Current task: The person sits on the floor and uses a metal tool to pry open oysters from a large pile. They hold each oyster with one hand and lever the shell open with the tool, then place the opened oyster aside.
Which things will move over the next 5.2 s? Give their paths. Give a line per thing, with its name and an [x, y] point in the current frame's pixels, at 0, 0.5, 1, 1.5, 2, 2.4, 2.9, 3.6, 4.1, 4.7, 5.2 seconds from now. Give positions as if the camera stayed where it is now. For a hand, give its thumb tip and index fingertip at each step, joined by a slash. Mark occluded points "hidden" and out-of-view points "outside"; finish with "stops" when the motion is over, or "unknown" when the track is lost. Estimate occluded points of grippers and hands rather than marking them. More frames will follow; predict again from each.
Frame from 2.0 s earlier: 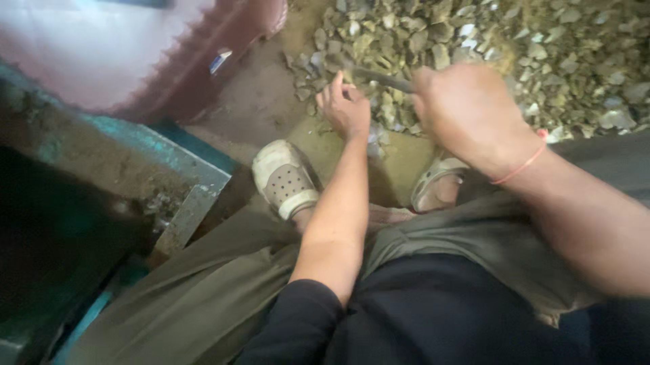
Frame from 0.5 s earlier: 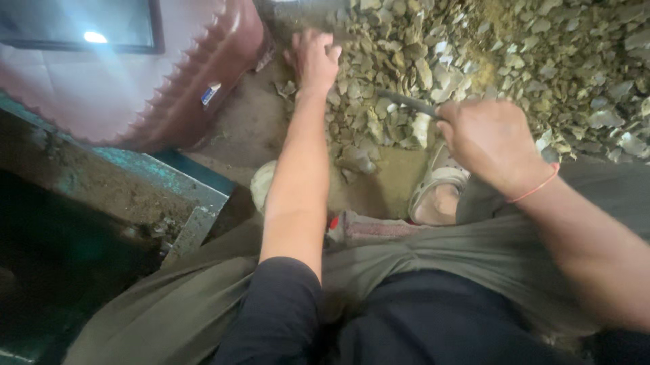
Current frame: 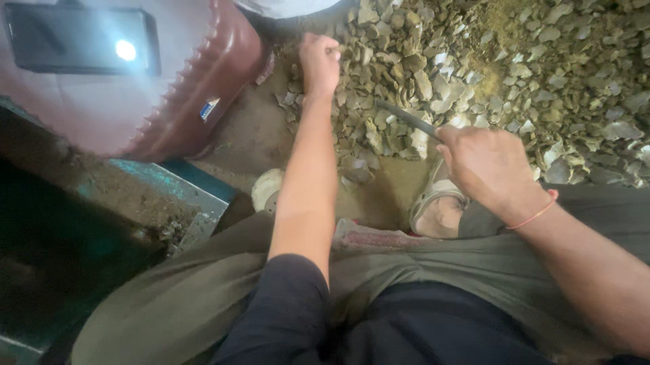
metal rod tool: [418, 124] [401, 98] [391, 86] [389, 89] [381, 100] [376, 86] [402, 79] [432, 110] [440, 130] [379, 138] [377, 139]
small gray oyster shell: [338, 49] [338, 64] [346, 61] [346, 62] [341, 74] [339, 69] hidden hidden hidden hidden hidden
broad tan oyster shell: hidden hidden hidden hidden hidden hidden hidden [383, 162] [350, 120] [333, 117] [332, 107]
left hand: [335, 51]/[336, 44] [340, 80]/[329, 61] [338, 74]/[332, 67] [341, 72]/[335, 77] [338, 76]/[337, 77] [338, 78]/[336, 77] [334, 74]/[333, 69] [361, 179]/[375, 153] [341, 116]/[343, 114] [337, 130]/[321, 104] [339, 119]/[313, 94]
right hand: [442, 152]/[447, 142] [435, 136]/[431, 110] [416, 124]/[411, 98] [415, 128]/[410, 103] [411, 139]/[405, 119] [410, 124]/[402, 98] [436, 118]/[428, 94] [464, 132]/[461, 112] [481, 155]/[473, 137] [393, 174]/[395, 154] [397, 168]/[395, 143]

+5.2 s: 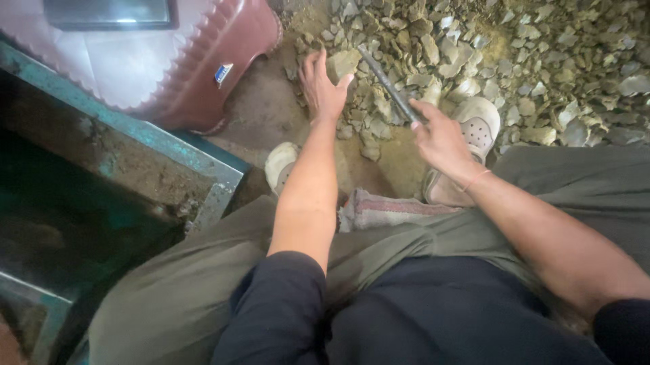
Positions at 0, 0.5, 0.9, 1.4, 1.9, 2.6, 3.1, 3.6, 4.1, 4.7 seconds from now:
metal rod tool: [392, 91] [386, 69] [377, 76] [375, 85] [367, 87] [367, 88] [379, 90] [384, 88] [443, 103] [407, 97]
broad tan oyster shell: [343, 64] [341, 58] [340, 60] [338, 64] [334, 69] [331, 75] [336, 71] [333, 72] hidden hidden
small brownish oyster shell: hidden hidden hidden hidden hidden hidden hidden hidden [383, 98] [324, 91]
left hand: [351, 77]/[323, 49] [345, 80]/[318, 49] [343, 81]/[323, 51] [346, 82]/[322, 56] [345, 81]/[320, 60] [344, 84]/[321, 67] [343, 84]/[323, 68] [341, 86]/[322, 63] [371, 105]/[382, 85] [328, 95]/[319, 90]
right hand: [413, 123]/[411, 96] [416, 115]/[413, 91] [411, 121]/[403, 97] [406, 123]/[399, 100] [405, 119]/[391, 98] [404, 115]/[390, 97] [414, 126]/[404, 107] [420, 122]/[410, 106] [476, 132]/[472, 115] [439, 132]/[431, 110]

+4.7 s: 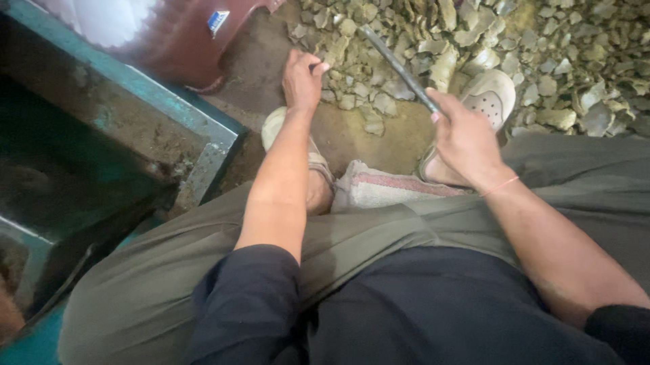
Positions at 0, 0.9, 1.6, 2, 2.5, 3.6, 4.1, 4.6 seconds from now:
metal rod tool: [406, 77] [365, 90] [364, 89] [351, 71] [369, 62] [479, 127] [399, 52] [379, 59]
yellowish oyster shell: hidden hidden hidden hidden hidden [405, 66] [345, 35] [343, 38]
left hand: [325, 66]/[316, 60] [329, 76]/[320, 71] [331, 73]/[316, 68] [330, 72]/[308, 63] [317, 68]/[305, 60] [389, 70]/[389, 71] [347, 61]/[331, 43] [336, 54]/[327, 43]
right hand: [437, 119]/[431, 93] [395, 126]/[388, 107] [395, 122]/[387, 102] [384, 103]/[374, 86] [402, 98]/[393, 80] [514, 156]/[512, 141] [429, 101]/[428, 74] [409, 105]/[401, 80]

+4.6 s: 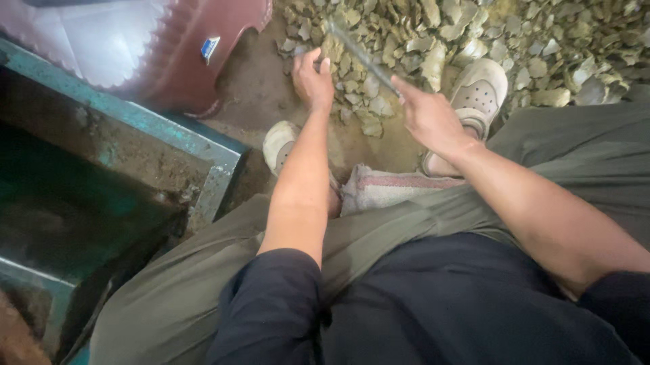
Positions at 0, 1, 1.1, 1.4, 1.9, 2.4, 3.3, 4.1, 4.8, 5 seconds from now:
metal rod tool: [370, 64] [372, 77] [380, 68] [383, 75] [369, 81] [376, 59] [381, 82] [442, 93] [465, 86] [468, 85]
olive oyster shell: hidden hidden hidden hidden hidden hidden hidden [372, 66] [364, 47] [383, 69]
left hand: [327, 64]/[317, 54] [327, 63]/[322, 63] [327, 64]/[321, 64] [325, 63]/[320, 65] [327, 65]/[322, 61] [328, 67]/[323, 63] [333, 64]/[324, 69] [375, 93]/[377, 69] [366, 68]/[353, 42] [380, 88]/[379, 57]
right hand: [403, 105]/[393, 82] [407, 106]/[398, 84] [412, 104]/[402, 83] [415, 111]/[407, 88] [410, 116]/[397, 90] [411, 105]/[400, 82] [415, 111]/[403, 90] [482, 121]/[476, 103] [462, 72]/[458, 83] [467, 68]/[459, 85]

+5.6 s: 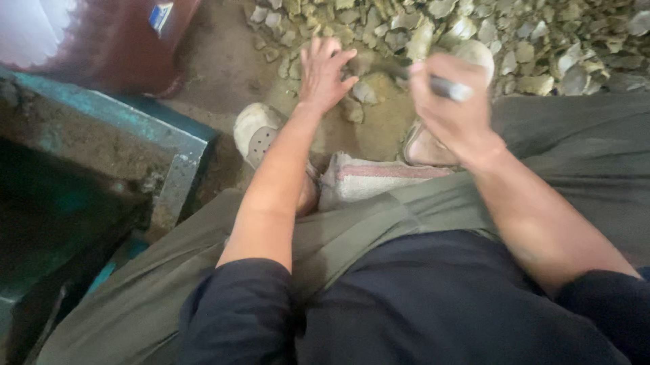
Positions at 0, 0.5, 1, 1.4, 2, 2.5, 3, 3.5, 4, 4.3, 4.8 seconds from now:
metal rod tool: [421, 79] [424, 78] [418, 74] [435, 73] [437, 96] [403, 98] [417, 107] [400, 115] [389, 115] [391, 116] [382, 109]
pale gray oyster shell: [365, 93] [365, 93] [365, 93] [361, 91] [357, 80] [348, 79] [353, 78] hidden hidden hidden hidden
gray-brown oyster shell: [352, 112] [352, 112] [352, 112] [352, 112] [352, 112] [352, 112] [352, 112] [344, 113] [333, 106] [329, 99] [330, 96]
left hand: [356, 81]/[353, 57] [354, 79]/[351, 53] [351, 74]/[347, 62] [360, 105]/[360, 81] [356, 97]/[347, 78] [356, 102]/[351, 68] [353, 110]/[354, 65] [341, 129]/[340, 103] [330, 120]/[323, 95] [324, 114]/[317, 88] [316, 117]/[311, 92]
right hand: [423, 62]/[432, 89] [424, 64]/[417, 76] [426, 65]/[417, 73] [434, 59]/[426, 70] [434, 81]/[433, 96] [407, 92]/[406, 99] [407, 100]/[407, 107] [392, 106]/[390, 104] [385, 110]/[384, 107] stops

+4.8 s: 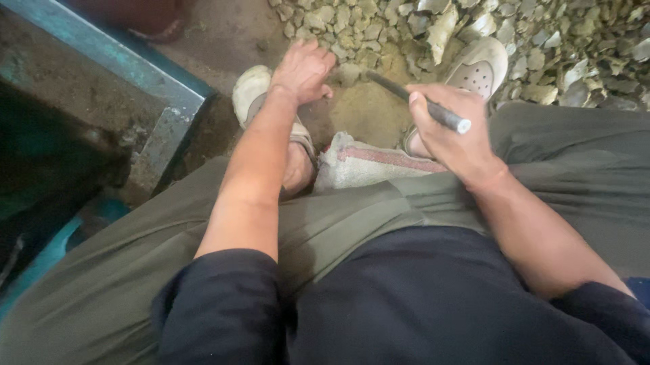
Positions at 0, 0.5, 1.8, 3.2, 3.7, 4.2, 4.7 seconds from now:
metal rod tool: [417, 100] [407, 123] [380, 105] [554, 97] [486, 107] [409, 74] [393, 76]
ridged beige oyster shell: hidden hidden hidden [431, 60] [370, 36] [345, 42] [337, 36]
left hand: [328, 95]/[327, 66] [324, 88]/[321, 67] [329, 85]/[318, 66] [415, 68]/[428, 56] [348, 35]/[339, 26] [345, 59]/[335, 27] [332, 52]/[322, 38]
right hand: [420, 100]/[419, 99] [396, 109]/[397, 116] [378, 107]/[383, 111] [560, 87]/[546, 98] [491, 98]/[479, 106] [414, 66]/[411, 78] [388, 60]/[384, 70]

